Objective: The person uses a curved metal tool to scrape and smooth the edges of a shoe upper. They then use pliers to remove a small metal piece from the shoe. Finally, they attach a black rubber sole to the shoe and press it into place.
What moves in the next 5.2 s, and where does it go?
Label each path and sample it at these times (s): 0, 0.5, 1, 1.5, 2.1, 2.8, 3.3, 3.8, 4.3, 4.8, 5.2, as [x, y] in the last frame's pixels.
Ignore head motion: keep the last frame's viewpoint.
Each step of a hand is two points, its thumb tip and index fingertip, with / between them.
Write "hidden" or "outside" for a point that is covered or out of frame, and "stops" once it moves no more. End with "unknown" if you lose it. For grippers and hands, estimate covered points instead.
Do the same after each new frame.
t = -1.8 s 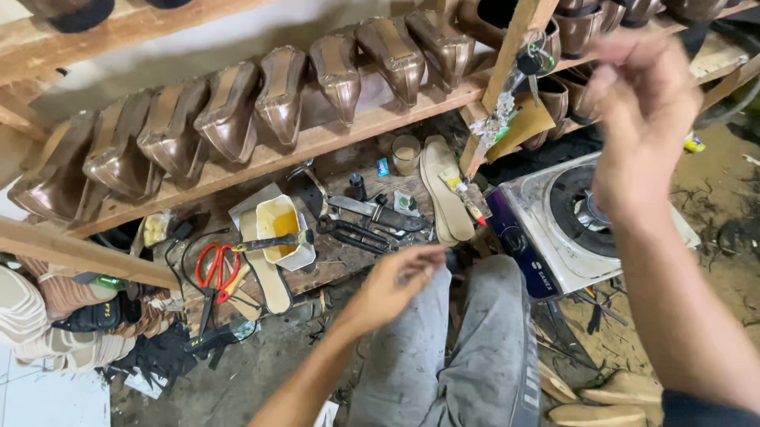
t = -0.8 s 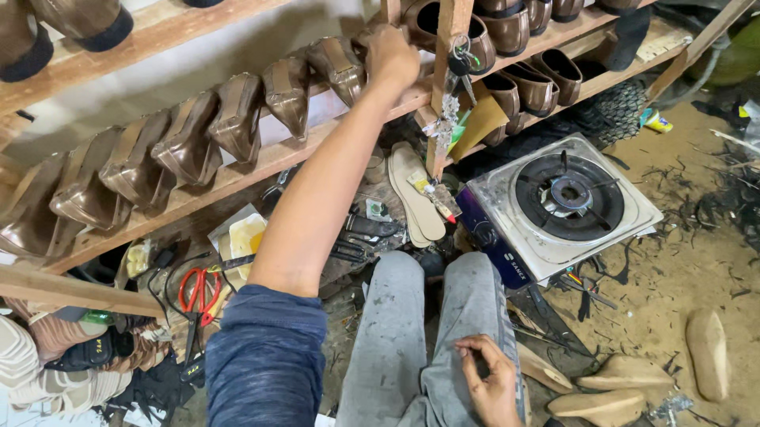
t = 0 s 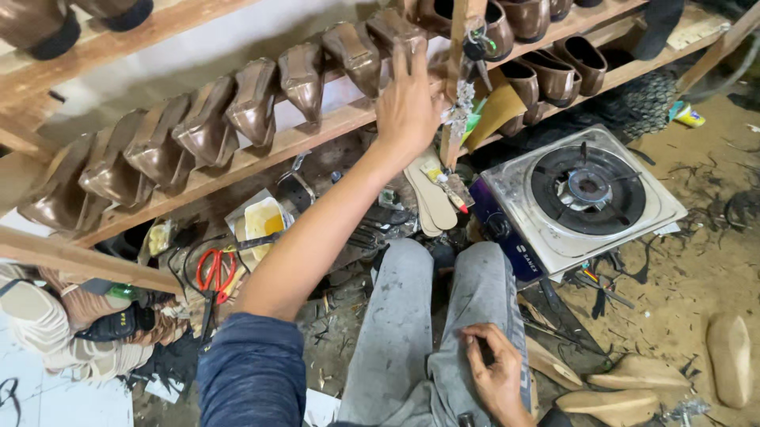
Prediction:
bronze shoe on a wooden last: [395, 36] [395, 36] [395, 36] [395, 34] [400, 29] [444, 216] [447, 284] [526, 294] [630, 187] [643, 188] [525, 261]
left hand: [435, 95]/[413, 39] [343, 229]/[339, 208] [375, 297]/[369, 273] [414, 321]/[394, 280] [414, 320]/[393, 280] [370, 212]/[406, 194] [411, 247]/[432, 229] [455, 247]/[475, 226] [416, 280]/[424, 270] [412, 282]/[420, 270] [435, 258]/[438, 228]
right hand: [473, 341]/[469, 332] [466, 337]/[461, 330] [458, 239]/[458, 217] [407, 62]/[407, 0] [399, 50]/[408, 14] [452, 294]/[472, 273] [523, 316]/[518, 302] [570, 337]/[517, 302] [637, 223]/[666, 176] [623, 204]/[660, 165] [574, 286]/[537, 266]

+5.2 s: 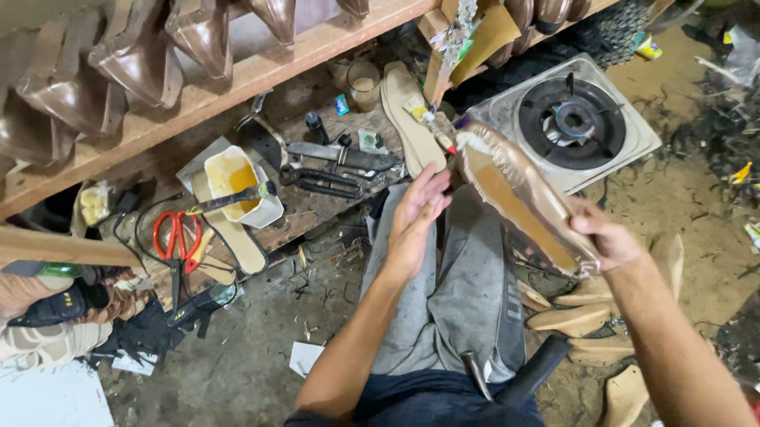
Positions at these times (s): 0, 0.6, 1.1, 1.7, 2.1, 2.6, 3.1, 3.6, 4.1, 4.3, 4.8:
bronze shoe on a wooden last: [522, 199] [425, 196] [431, 197] [459, 223] [453, 217] [359, 252] [364, 254] [451, 207] [494, 223] [498, 223] [492, 215]
black pincer pliers: [321, 181] [321, 181] [321, 181] [321, 181] [321, 181] [317, 181] [308, 185] [580, 178] [551, 248] [559, 242] [546, 234]
left hand: [433, 202]/[433, 169] [437, 187]/[422, 148] [398, 190]/[414, 147] [444, 237]/[457, 192] [440, 238]/[446, 186] [311, 264]/[330, 208] [313, 259]/[343, 209] [425, 203]/[447, 159] [481, 242]/[492, 188] [487, 239]/[499, 189] [485, 228]/[495, 191]
right hand: [575, 221]/[530, 203] [505, 198]/[503, 189] [475, 216]/[479, 205] [468, 242]/[478, 232] [463, 234]/[469, 227] [337, 188]/[328, 171] [327, 186]/[318, 170] [549, 187]/[544, 179] [590, 304]/[565, 258] [607, 303]/[587, 255] [596, 282]/[575, 235]

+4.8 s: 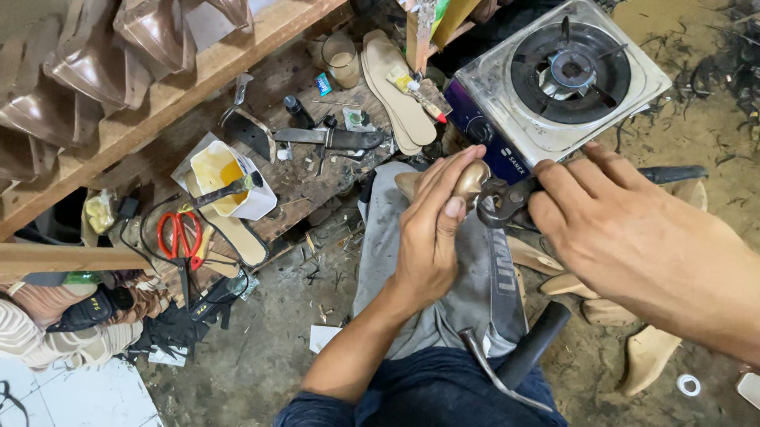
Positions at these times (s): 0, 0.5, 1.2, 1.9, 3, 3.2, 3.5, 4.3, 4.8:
bronze shoe on a wooden last: [468, 181] [440, 172] [426, 173] [420, 184] [391, 189] [382, 198] [393, 191] [413, 202] [416, 196]
black pincer pliers: [532, 196] [500, 187] [478, 185] [468, 199] [473, 214] [469, 231] [479, 217] [499, 252] [472, 231]
left hand: [459, 196]/[471, 156] [432, 188]/[445, 142] [414, 184]/[428, 139] [411, 195]/[422, 152] [370, 188]/[389, 141] [363, 192]/[381, 146] [415, 198]/[395, 148] [426, 215]/[430, 165] [424, 211]/[431, 156]
right hand: [589, 241]/[563, 193] [557, 226]/[525, 187] [545, 219]/[515, 185] [530, 226]/[497, 191] [469, 230]/[459, 227] [468, 229]/[444, 235] [482, 213]/[454, 224] [485, 234]/[453, 249] [469, 243]/[473, 259]

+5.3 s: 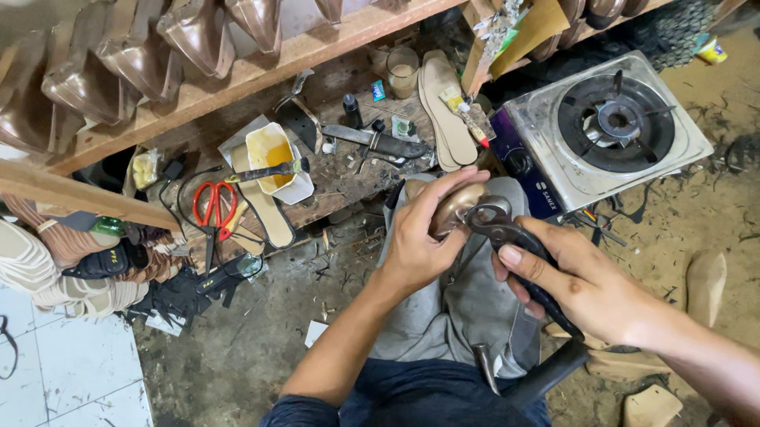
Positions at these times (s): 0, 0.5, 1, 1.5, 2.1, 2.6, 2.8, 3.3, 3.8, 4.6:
bronze shoe on a wooden last: [455, 209] [454, 200] [456, 191] [508, 196] [509, 196] [502, 179] [511, 179] [516, 194] [501, 185] [504, 184]
black pincer pliers: [520, 249] [519, 237] [524, 230] [580, 212] [558, 209] [538, 205] [546, 207] [567, 245] [541, 217] [542, 212]
left hand: [463, 221]/[473, 168] [466, 214]/[469, 160] [477, 196]/[466, 153] [517, 204]/[520, 159] [510, 211]/[525, 154] [496, 190]/[510, 146] [499, 195]/[509, 128] [502, 214]/[512, 140] [491, 201]/[487, 127] [486, 194]/[483, 122]
right hand: [505, 255]/[505, 275] [503, 239]/[503, 260] [528, 266]/[539, 245] [591, 257]/[600, 230] [585, 252]/[587, 228] [559, 245]/[565, 227] [567, 250]/[570, 230] [547, 269]/[550, 266] [525, 246]/[553, 230] [525, 248]/[557, 234]

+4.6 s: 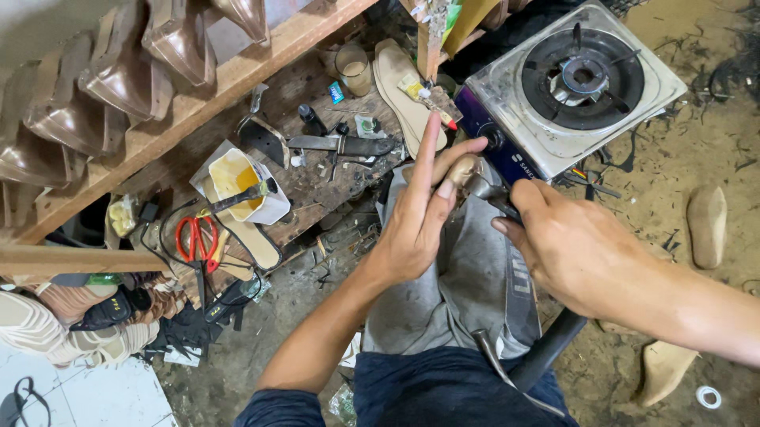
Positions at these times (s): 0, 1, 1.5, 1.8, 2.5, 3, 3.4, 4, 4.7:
bronze shoe on a wooden last: [461, 172] [462, 184] [458, 182] [458, 183] [458, 196] [456, 196] [444, 187] [449, 213] [446, 261]
black pincer pliers: [499, 196] [528, 233] [500, 209] [497, 211] [503, 219] [498, 219] [455, 348] [436, 351] [436, 351]
curved-head cobbler's hammer with black handle: [540, 356] [540, 356] [540, 356] [540, 356] [540, 356] [540, 356] [540, 356] [565, 371] [566, 256]
left hand: [445, 185]/[426, 113] [457, 202]/[438, 120] [456, 196]/[421, 121] [454, 190]/[418, 110] [458, 206]/[424, 132] [458, 190]/[431, 116] [446, 180]/[422, 104] [405, 177]/[454, 152] [458, 225]/[463, 198]
right hand: [496, 231]/[525, 212] [504, 244]/[503, 235] [497, 232]/[523, 216] [492, 235]/[520, 216] [500, 251]/[526, 234] [491, 245]/[514, 232] [477, 363]/[463, 328] [587, 371]/[559, 348] [526, 260]/[522, 243]

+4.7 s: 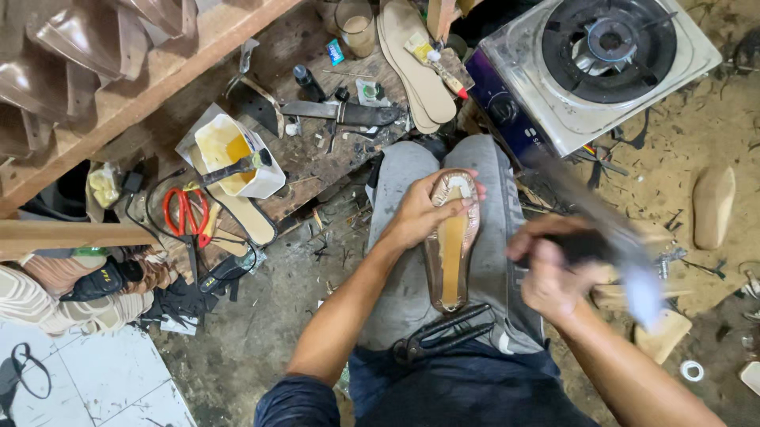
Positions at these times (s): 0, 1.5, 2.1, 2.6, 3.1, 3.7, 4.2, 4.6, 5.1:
bronze shoe on a wooden last: [451, 241] [453, 249] [454, 242] [453, 246] [450, 250] [468, 231] [478, 210] [490, 207] [526, 196]
curved-head cobbler's hammer with black handle: [588, 246] [499, 220] [556, 257] [535, 276] [497, 267] [577, 390] stops
left hand: [466, 204]/[472, 175] [467, 207]/[468, 176] [440, 177]/[468, 176] [433, 172]/[464, 174] [417, 168]/[466, 173] [422, 185]/[476, 145] [435, 129]/[515, 133] [420, 135]/[484, 130] [466, 158]/[508, 153]
right hand: [544, 248]/[539, 228] [492, 227]/[494, 222] [512, 255]/[513, 256] [497, 259]/[498, 267] [495, 265]/[501, 253] [541, 283]/[540, 245] [470, 296]/[513, 240] [512, 277]/[480, 230] [541, 247]/[498, 235]

